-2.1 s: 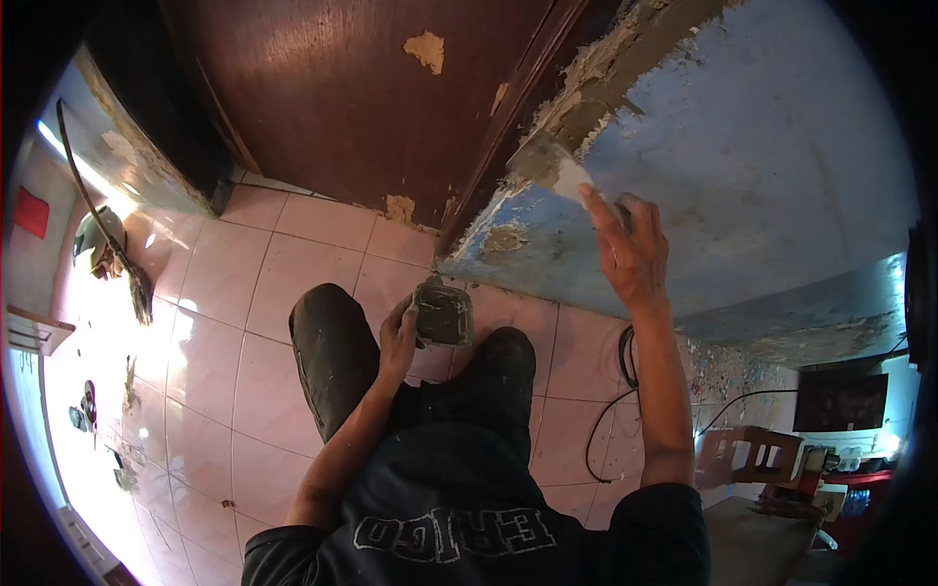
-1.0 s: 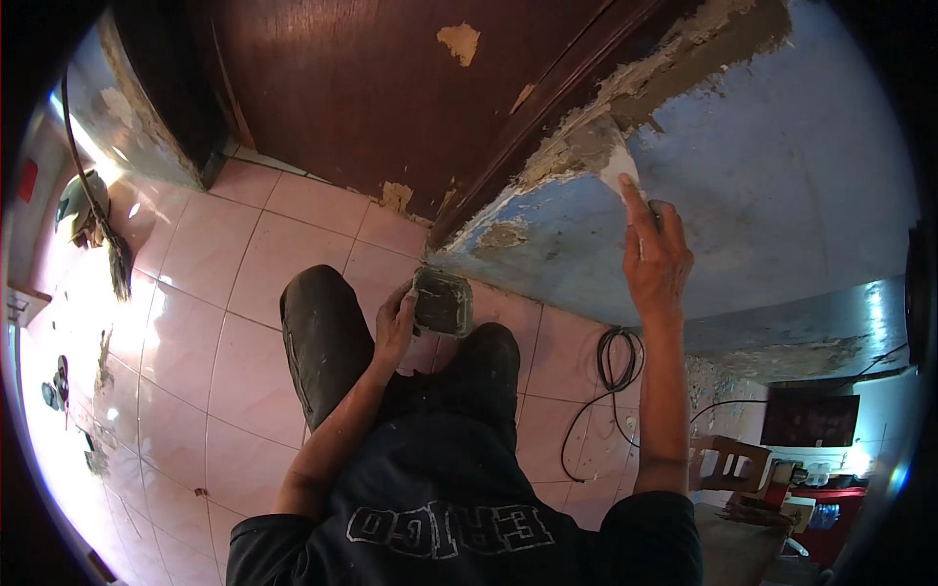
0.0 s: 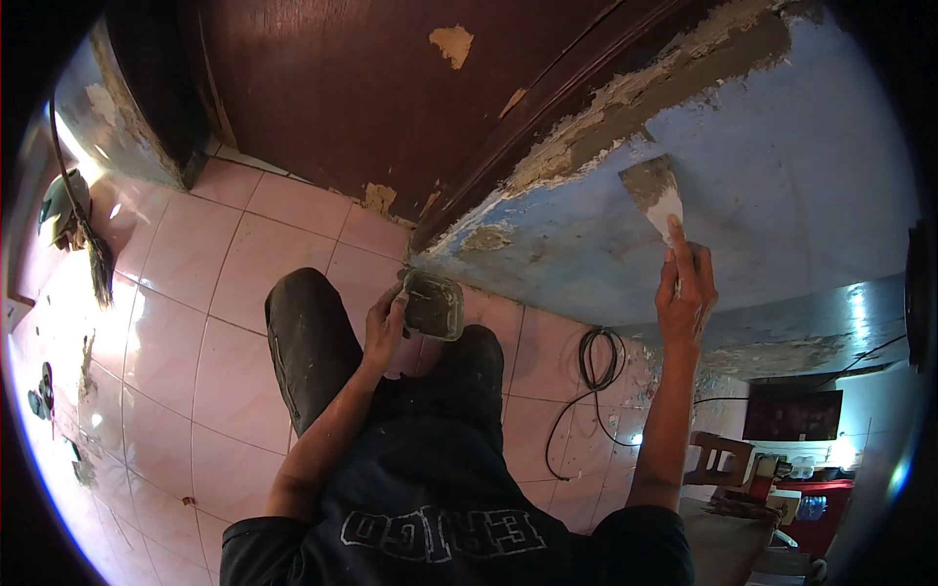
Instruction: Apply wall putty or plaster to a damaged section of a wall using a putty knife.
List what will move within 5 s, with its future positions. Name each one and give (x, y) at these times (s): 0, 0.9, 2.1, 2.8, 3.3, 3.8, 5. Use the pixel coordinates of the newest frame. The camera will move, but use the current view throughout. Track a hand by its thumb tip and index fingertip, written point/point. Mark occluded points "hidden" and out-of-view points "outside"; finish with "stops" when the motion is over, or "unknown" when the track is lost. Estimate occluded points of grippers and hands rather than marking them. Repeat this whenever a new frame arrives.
putty knife with white handle: (664, 207) (646, 158) (657, 156) (674, 146) (611, 215) (577, 189) (599, 210)
right hand: (671, 252)/(671, 218) (664, 215)/(663, 180) (672, 218)/(673, 178) (690, 204)/(692, 166) (629, 252)/(632, 224) (594, 226)/(591, 199) (617, 245)/(615, 217)

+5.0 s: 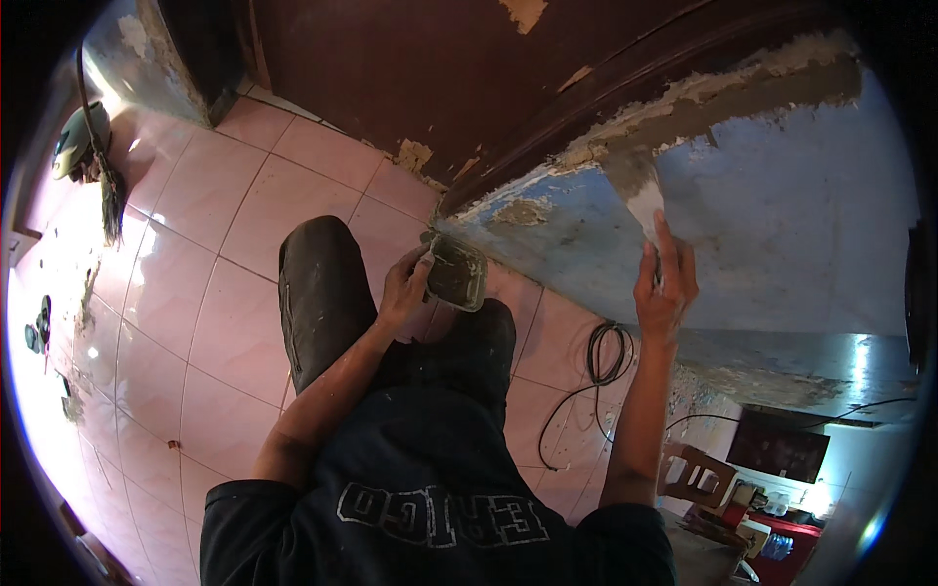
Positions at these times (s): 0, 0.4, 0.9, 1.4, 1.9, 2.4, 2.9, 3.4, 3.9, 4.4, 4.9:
putty knife with white handle: (645, 202) (662, 222) (645, 187) (638, 175) (648, 173) (660, 202) (682, 208) (662, 179) (655, 202) (664, 202) (658, 193)
right hand: (656, 242)/(661, 213) (667, 256)/(672, 230) (658, 234)/(664, 204) (648, 231)/(655, 197) (659, 227)/(670, 194) (665, 249)/(682, 219) (684, 250)/(699, 223) (674, 217)/(684, 189) (666, 244)/(685, 218) (668, 244)/(683, 219) (666, 236)/(678, 208)

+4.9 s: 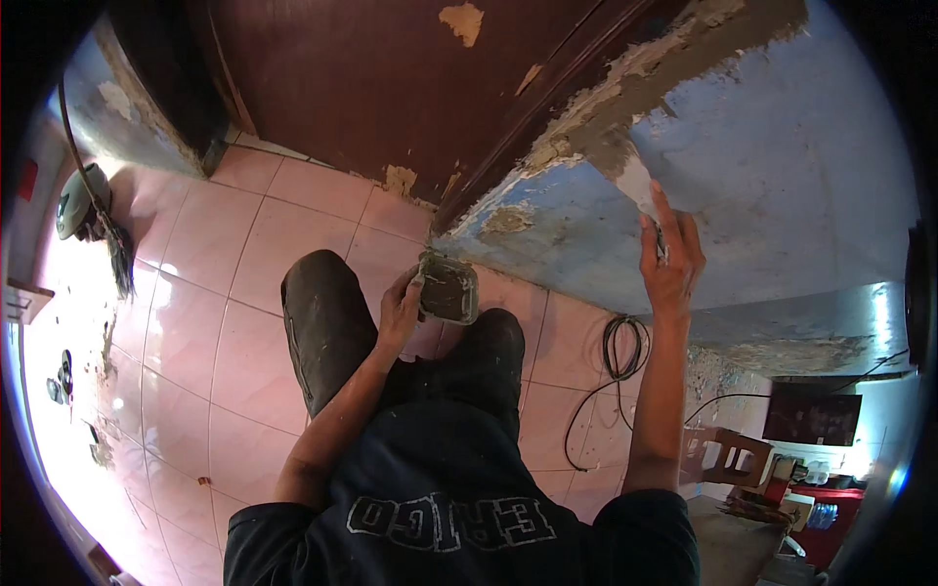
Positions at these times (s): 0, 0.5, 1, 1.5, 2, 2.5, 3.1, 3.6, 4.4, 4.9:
putty knife with white handle: (632, 177) (619, 175) (629, 178) (652, 192) (640, 182) (624, 174) (631, 174) (626, 183) (609, 206) (579, 249)
right hand: (648, 219)/(653, 189) (638, 215)/(643, 186) (658, 214)/(661, 184) (666, 229)/(675, 200) (651, 224)/(660, 197) (638, 217)/(644, 188) (647, 216)/(654, 187) (628, 222)/(643, 196) (587, 242)/(603, 215) (572, 283)/(588, 258)

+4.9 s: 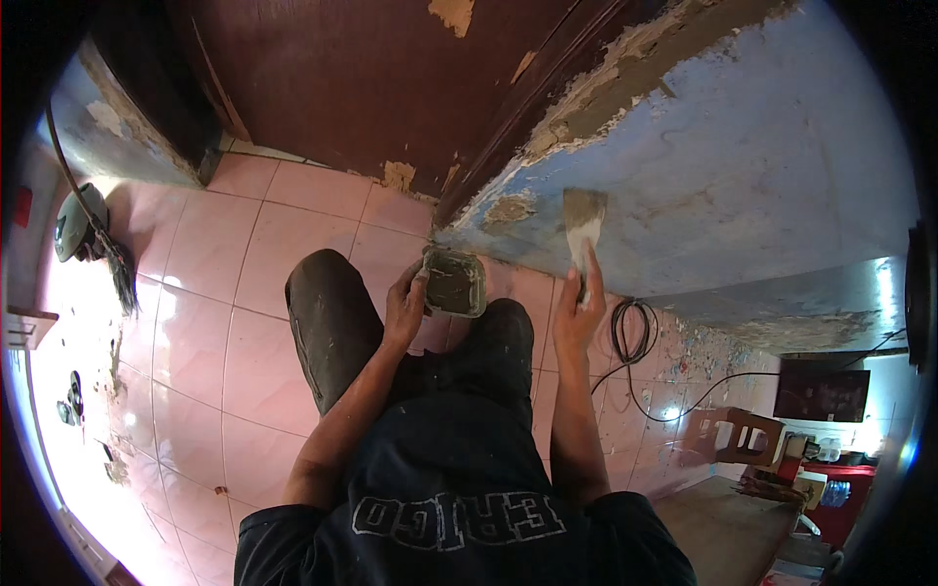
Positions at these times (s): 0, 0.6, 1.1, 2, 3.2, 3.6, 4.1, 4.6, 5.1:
putty knife with white handle: (583, 234) (555, 274) (511, 310) (507, 317) (513, 302) (491, 342) (481, 311) (475, 303) (462, 313)
small square plastic tub of putty: (453, 283) (465, 261) (457, 290) (414, 270) (433, 304) (434, 298) (439, 306) (431, 298) (436, 308)
left hand: (419, 272)/(425, 260) (420, 244)/(434, 231) (417, 260)/(429, 252) (364, 248)/(376, 231) (409, 278)/(416, 255) (401, 278)/(408, 255) (406, 295)/(406, 267) (406, 301)/(396, 268) (419, 316)/(413, 281)
right hand: (578, 269)/(593, 243) (561, 308)/(565, 279) (542, 337)/(529, 311) (539, 324)/(524, 334) (547, 319)/(548, 311) (526, 351)/(524, 360) (513, 333)/(508, 309) (503, 307)/(505, 302) (475, 312)/(480, 310)

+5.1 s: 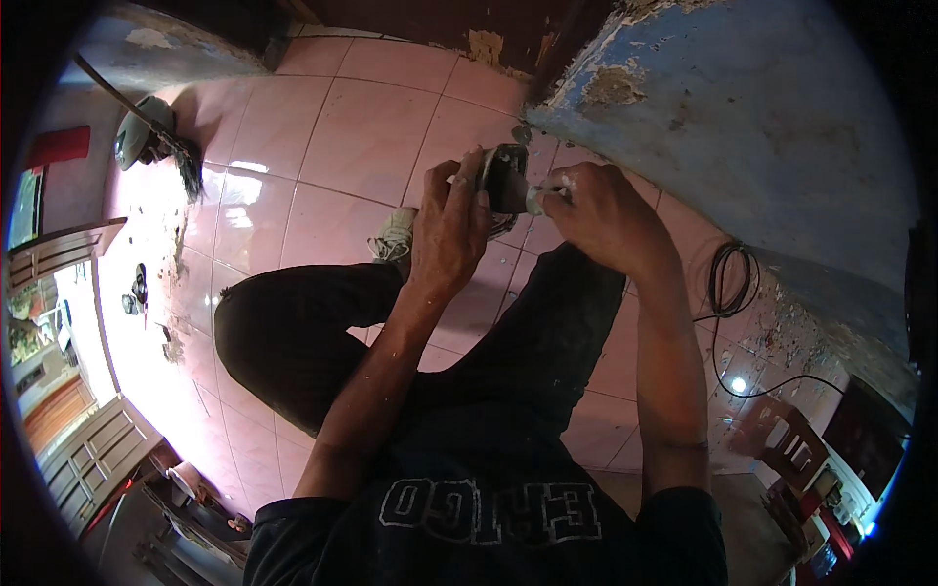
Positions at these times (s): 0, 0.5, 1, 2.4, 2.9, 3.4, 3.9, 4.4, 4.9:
putty knife with white handle: (536, 198) (534, 222) (542, 218) (693, 51) (707, 84) (712, 94) (695, 83) (693, 80) (656, 77)
left hand: (480, 193)/(477, 150) (506, 212)/(501, 163) (476, 188)/(482, 159) (450, 162)/(477, 162) (454, 168)/(479, 171) (462, 171)/(486, 170) (458, 174)/(481, 172) (462, 177)/(484, 177) (464, 176)/(489, 180)
right hand: (551, 199)/(561, 199) (549, 237)/(555, 231) (588, 230)/(570, 227) (723, 98)/(709, 64) (727, 131)/(718, 91) (726, 140)/(719, 101) (712, 131)/(702, 97) (710, 134)/(698, 97) (683, 132)/(667, 90)

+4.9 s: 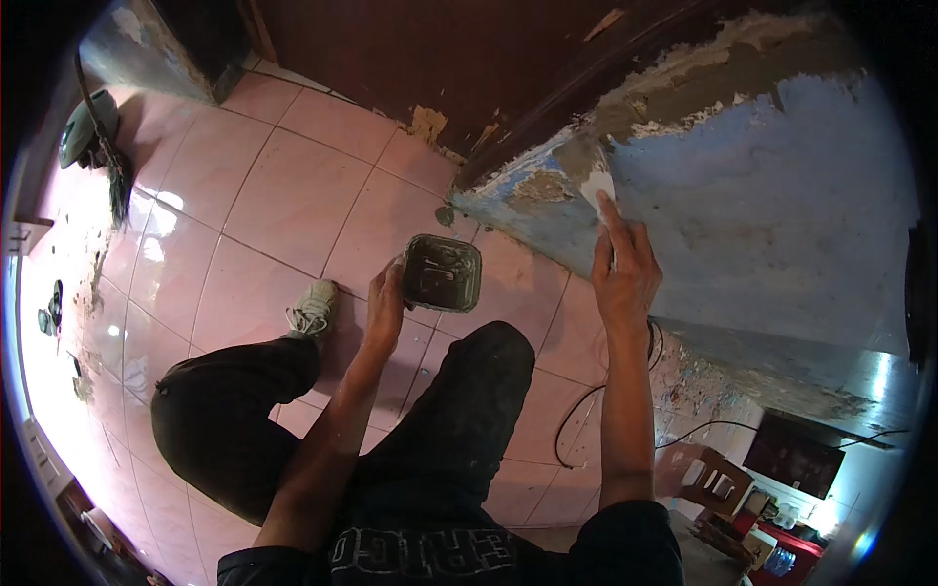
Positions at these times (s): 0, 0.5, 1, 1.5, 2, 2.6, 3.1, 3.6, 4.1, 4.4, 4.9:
putty knife with white handle: (595, 185) (640, 164) (654, 172) (665, 227) (538, 277) (475, 249) (465, 248) (447, 261) (464, 277) (464, 279) (472, 259)
small square plastic tub of putty: (441, 272) (444, 270) (441, 268) (449, 262) (457, 247) (432, 233) (442, 239) (434, 249) (444, 264) (444, 264) (431, 239)
left hand: (394, 258)/(416, 262) (396, 256)/(419, 260) (394, 256)/(418, 261) (394, 250)/(420, 245) (413, 231)/(426, 213) (387, 223)/(404, 198) (405, 231)/(414, 200) (402, 242)/(409, 211) (419, 250)/(429, 227) (413, 246)/(423, 225) (395, 232)/(408, 213)
right hand: (610, 235)/(603, 200) (655, 217)/(650, 182) (675, 215)/(672, 185) (671, 263)/(676, 234) (559, 315)/(557, 293) (510, 258)/(509, 253) (485, 250)/(494, 264) (465, 263)/(471, 275) (482, 283)/(479, 294) (485, 288)/(481, 297) (502, 278)/(506, 283)

